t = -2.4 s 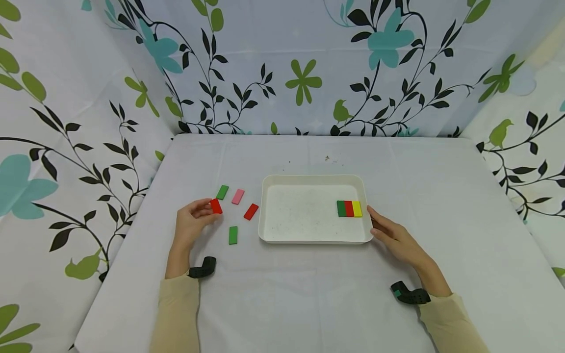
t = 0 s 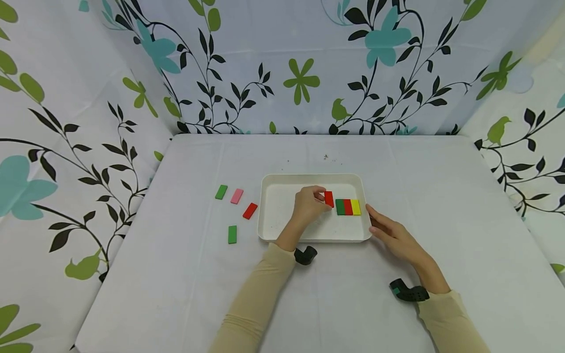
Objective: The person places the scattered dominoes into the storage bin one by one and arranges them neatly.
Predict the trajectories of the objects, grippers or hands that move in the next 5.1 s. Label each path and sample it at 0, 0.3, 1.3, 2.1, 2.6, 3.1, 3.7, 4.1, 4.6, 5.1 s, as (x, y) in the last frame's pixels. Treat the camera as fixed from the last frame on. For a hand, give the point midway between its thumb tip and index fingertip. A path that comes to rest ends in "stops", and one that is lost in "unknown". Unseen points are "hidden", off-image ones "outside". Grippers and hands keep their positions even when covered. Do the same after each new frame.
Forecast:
left hand: (323, 199) (325, 201) (327, 205) (326, 205) (327, 202) (312, 192) (244, 197) (218, 217) (221, 231) (224, 234)

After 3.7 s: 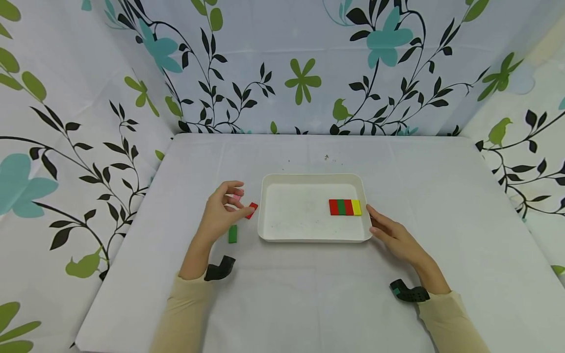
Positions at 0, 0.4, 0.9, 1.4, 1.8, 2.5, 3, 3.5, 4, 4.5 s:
green domino: (233, 234) (233, 234) (233, 234) (233, 234) (233, 234) (233, 234) (232, 233) (227, 227) (226, 215) (253, 196)
left hand: (245, 197) (218, 217) (222, 230) (225, 234) (227, 235) (228, 235) (227, 235) (222, 229) (222, 217) (247, 197)

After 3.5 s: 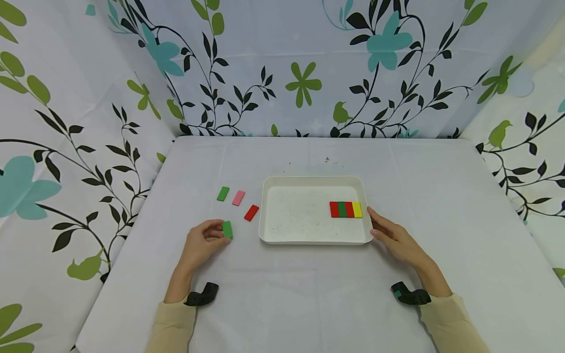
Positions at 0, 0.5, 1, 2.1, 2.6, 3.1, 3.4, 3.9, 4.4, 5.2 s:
green domino: (228, 229) (227, 217) (253, 198) (322, 197) (326, 205) (327, 207) stops
left hand: (223, 231) (223, 219) (248, 199) (316, 197) (320, 205) (320, 207) (320, 207) (320, 208) (320, 208) (320, 201)

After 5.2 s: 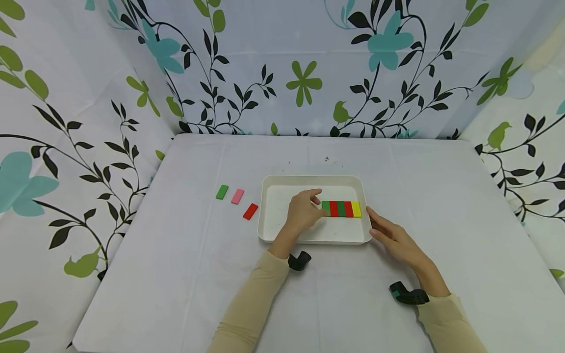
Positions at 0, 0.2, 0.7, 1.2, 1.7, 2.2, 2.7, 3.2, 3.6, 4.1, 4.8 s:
green domino: (222, 192) (222, 192) (222, 192) (222, 192) (222, 192) (222, 192) (222, 193) (222, 194) (219, 192) (221, 189) (249, 178)
left hand: (320, 201) (311, 194) (247, 177) (214, 181) (215, 190) (216, 190) (218, 193) (218, 193) (214, 192) (216, 190) (244, 179)

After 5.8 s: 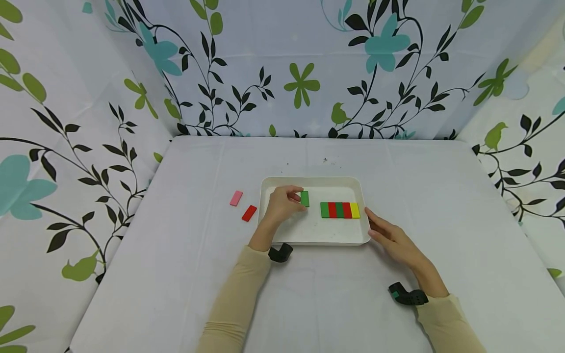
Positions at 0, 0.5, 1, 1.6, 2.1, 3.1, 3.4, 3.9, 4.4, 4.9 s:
green domino: (305, 199) (312, 206) (316, 208) stops
left hand: (300, 199) (307, 206) (311, 209) (312, 209) (312, 210) (240, 173) (227, 185) (232, 196) stops

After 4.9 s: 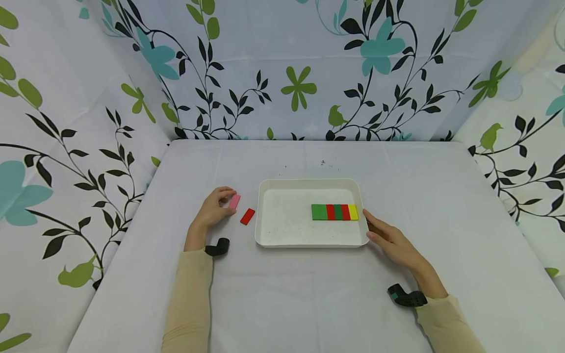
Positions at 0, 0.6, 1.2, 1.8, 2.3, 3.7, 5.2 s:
pink domino: (234, 201) (233, 200) (227, 196) (238, 184) (263, 185) (302, 206) (308, 211)
left hand: (231, 201) (230, 200) (223, 194) (235, 183) (261, 183) (298, 204) (303, 211)

